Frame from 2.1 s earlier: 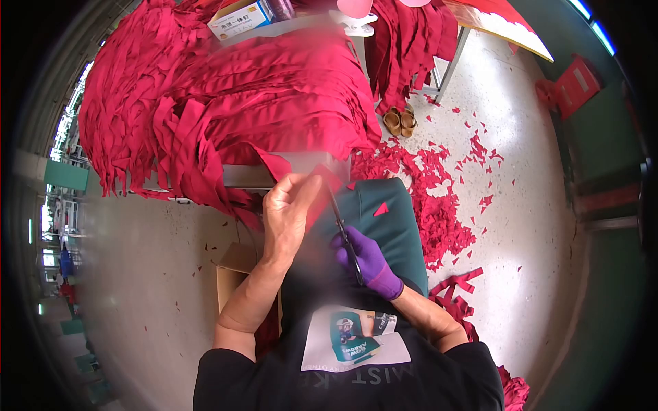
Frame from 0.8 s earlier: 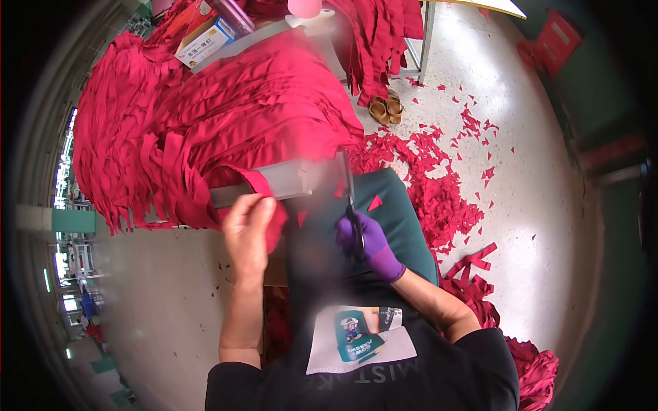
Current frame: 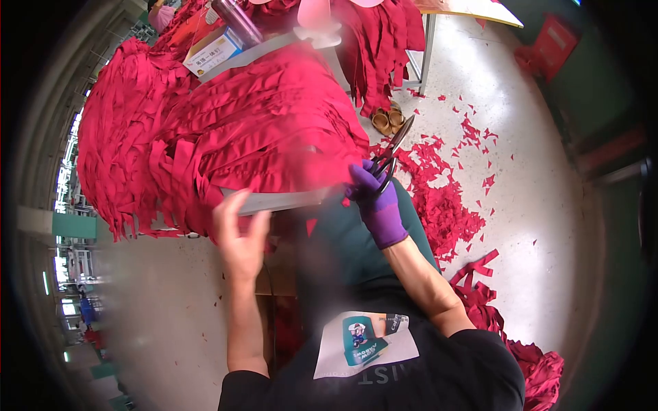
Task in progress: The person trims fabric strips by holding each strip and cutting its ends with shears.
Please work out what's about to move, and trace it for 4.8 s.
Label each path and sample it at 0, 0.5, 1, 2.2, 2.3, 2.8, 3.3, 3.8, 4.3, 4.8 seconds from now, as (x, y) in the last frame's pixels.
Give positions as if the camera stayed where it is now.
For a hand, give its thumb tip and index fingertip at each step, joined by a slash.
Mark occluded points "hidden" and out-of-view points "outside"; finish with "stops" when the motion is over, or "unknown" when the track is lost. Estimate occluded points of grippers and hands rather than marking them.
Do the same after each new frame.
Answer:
large black shears: (390, 154) (372, 144) (263, 186) (312, 157) (311, 158) (322, 193) (307, 242) (311, 236) (311, 238) (314, 234)
red fabric strip: (329, 177) (290, 191) (214, 200) (264, 202) (265, 205) (264, 201) (272, 201) (274, 201) (277, 203) (282, 206)
left hand: (260, 214)/(243, 195) (288, 186)/(287, 178) (192, 192)/(193, 184) (257, 191)/(259, 194) (261, 192)/(262, 198) (253, 191)/(258, 195) (263, 190)/(269, 195) (266, 189)/(272, 196) (271, 191)/(276, 197) (278, 193)/(281, 197)
right hand: (357, 173)/(357, 166) (339, 169)/(333, 168) (244, 221)/(245, 204) (271, 196)/(280, 175) (271, 193)/(279, 173) (299, 222)/(297, 205) (299, 263)/(294, 250) (306, 251)/(302, 254) (304, 257)/(309, 255) (305, 249)/(309, 244)

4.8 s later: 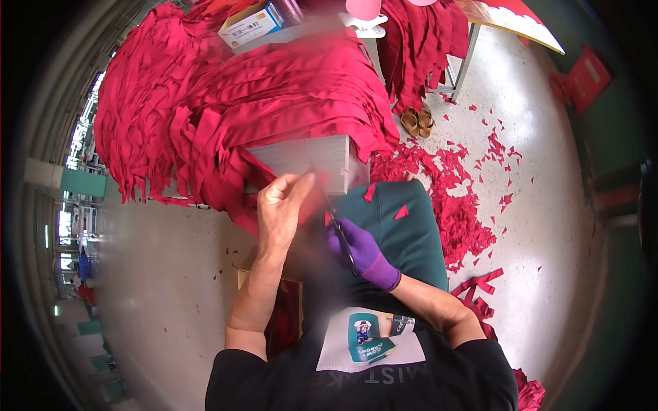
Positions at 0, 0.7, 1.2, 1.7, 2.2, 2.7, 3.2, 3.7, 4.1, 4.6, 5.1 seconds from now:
large black shears: (337, 226) (359, 214) (370, 216) (370, 221) (416, 204) (420, 206) (423, 203) (426, 202) (423, 203) (393, 162) (416, 147)
red fabric strip: (311, 193) (282, 197) (284, 191) (281, 199) (182, 226) hidden hidden hidden hidden hidden hidden
red fabric strip: hidden hidden hidden hidden hidden hidden (370, 123) (390, 110) (322, 128) (321, 160) (346, 176)
left hand: (310, 179)/(311, 184) (276, 178)/(281, 187) (273, 173)/(283, 178) (268, 181)/(274, 183) (148, 229)/(151, 226) (387, 208)/(384, 177) (364, 130)/(371, 114) (376, 99)/(368, 95) (310, 126)/(309, 118) (315, 161)/(312, 155) (333, 199)/(333, 185)
right hand: (326, 240)/(330, 236) (347, 238)/(347, 234) (359, 236)/(356, 237) (361, 238)/(357, 238) (402, 216)/(399, 220) (408, 212)/(408, 218) (410, 214)/(407, 215) (416, 210)/(411, 213) (412, 210)/(407, 212) (376, 165)/(365, 167) (376, 165)/(377, 152)

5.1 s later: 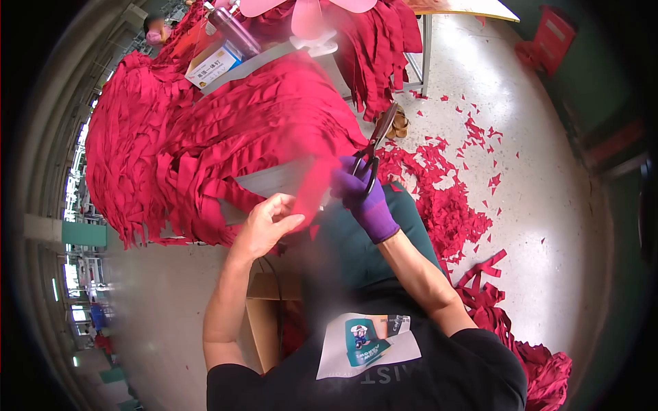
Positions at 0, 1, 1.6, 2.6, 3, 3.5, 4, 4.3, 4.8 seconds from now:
large black shears: (372, 152) (384, 173) (375, 180) (356, 212) (335, 247) (336, 244) (337, 244) (343, 243) (346, 241)
red fabric strip: (311, 193) (323, 211) (322, 215) (298, 202) (302, 205) (302, 209) (307, 211) (315, 216) (319, 217)
left hand: (302, 216)/(301, 204) (320, 203)/(317, 200) (323, 209)/(320, 205) (290, 192)/(296, 194) (294, 194)/(299, 196) (296, 197)/(301, 201) (300, 198)/(305, 201) (311, 204)/(314, 206) (316, 205)/(318, 206)
right hand: (335, 178)/(337, 165) (333, 204)/(343, 184) (334, 207)/(342, 190) (335, 247)/(334, 225) (324, 272)/(321, 254) (325, 261)/(323, 254) (331, 261)/(334, 262) (334, 261)/(337, 258) (340, 258)/(345, 261)

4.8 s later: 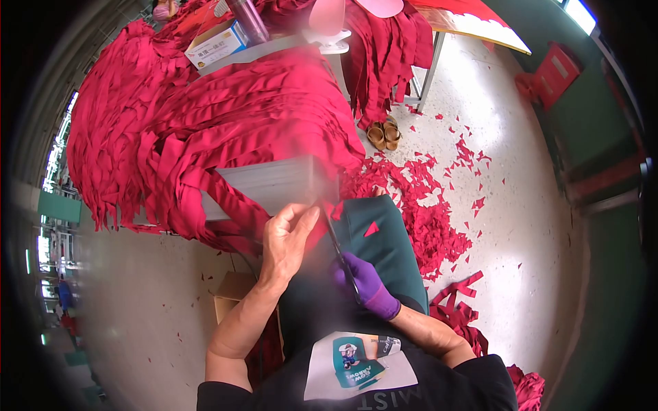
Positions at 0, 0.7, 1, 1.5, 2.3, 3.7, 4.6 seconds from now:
large black shears: (340, 254) (362, 233) (374, 215) (383, 213) (388, 211) (389, 211) (352, 205)
red fabric strip: (317, 226) (302, 234) (194, 267) hidden hidden hidden hidden
red fabric strip: hidden hidden hidden hidden hidden (339, 148) (289, 190)
left hand: (316, 212)/(316, 213) (297, 217)/(298, 217) (172, 258)/(175, 257) (248, 203)/(241, 188) (317, 157)/(324, 135) (335, 145)/(330, 144) (271, 188)/(268, 192)
right hand: (332, 271)/(336, 274) (351, 247)/(349, 252) (368, 226)/(359, 227) (374, 222)/(364, 225) (382, 216)/(368, 223) (384, 216)/(368, 221) (331, 226)/(334, 210)

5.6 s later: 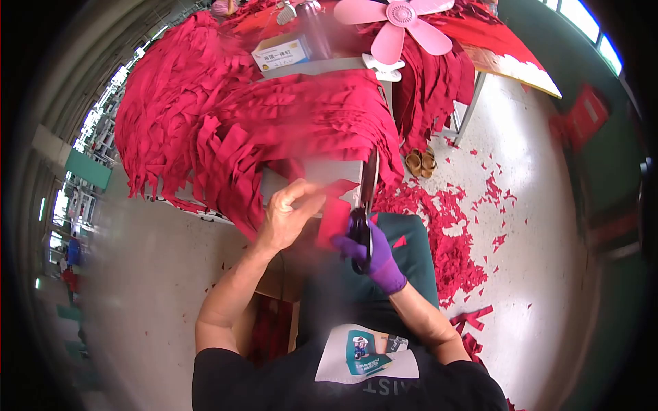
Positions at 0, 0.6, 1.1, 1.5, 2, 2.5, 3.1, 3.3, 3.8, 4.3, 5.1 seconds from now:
large black shears: (365, 211) (363, 192) (351, 191) (335, 202) (352, 211) (347, 222) (355, 221) (355, 225) (357, 214) (357, 202) (355, 205)
red fabric strip: (331, 211) (327, 231) (339, 229) (322, 225) (291, 214) (309, 235) (320, 238) (323, 241) (319, 237) (320, 228) (315, 227)
left hand: (321, 200)/(321, 193) (311, 220)/(316, 211) (318, 238)/(319, 226) (302, 226)/(303, 219) (287, 219)/(286, 208) (305, 244)/(307, 228) (310, 254)/(308, 233) (313, 251)/(311, 233) (310, 246)/(312, 239) (313, 231)/(314, 221) (309, 219)/(315, 214)
right hand: (334, 240)/(341, 222) (334, 235)/(331, 218) (336, 234)/(330, 212) (328, 226)/(324, 217) (318, 237)/(333, 203) (322, 235)/(327, 226) (325, 239)/(335, 223) (328, 240)/(337, 227) (332, 230)/(337, 220) (333, 219)/(340, 207) (327, 220)/(335, 207)

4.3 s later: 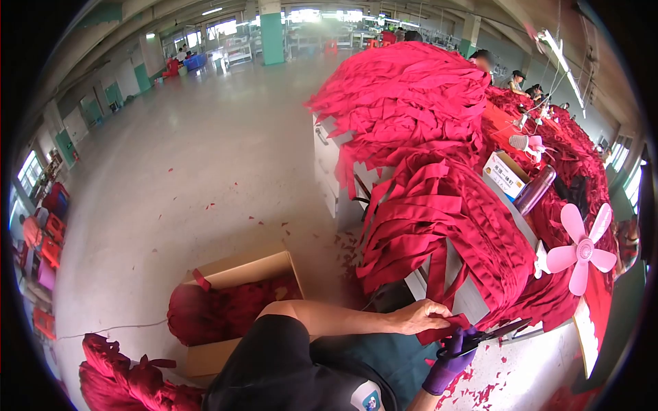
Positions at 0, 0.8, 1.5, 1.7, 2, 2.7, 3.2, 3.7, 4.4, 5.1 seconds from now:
large black shears: (481, 337) (481, 339) (478, 338) (473, 335) (482, 336) (482, 343) (481, 345) (445, 354) (431, 355) (432, 355)
left hand: (448, 327)/(449, 320) (455, 319)/(456, 318) (451, 316)/(450, 316) (450, 313)/(451, 313) (450, 310)/(453, 305) (458, 324)/(455, 321) (459, 323)/(456, 322) (457, 313)/(457, 314) (458, 322)/(455, 322) (459, 323)/(456, 323)
right hand: (461, 331)/(466, 328) (462, 331)/(468, 326) (460, 329)/(463, 325) (457, 329)/(461, 324) (459, 327)/(468, 322) (463, 329)/(472, 328) (459, 330)/(471, 329) (421, 361)/(430, 348) (422, 359)/(416, 351) (418, 362)/(416, 360)

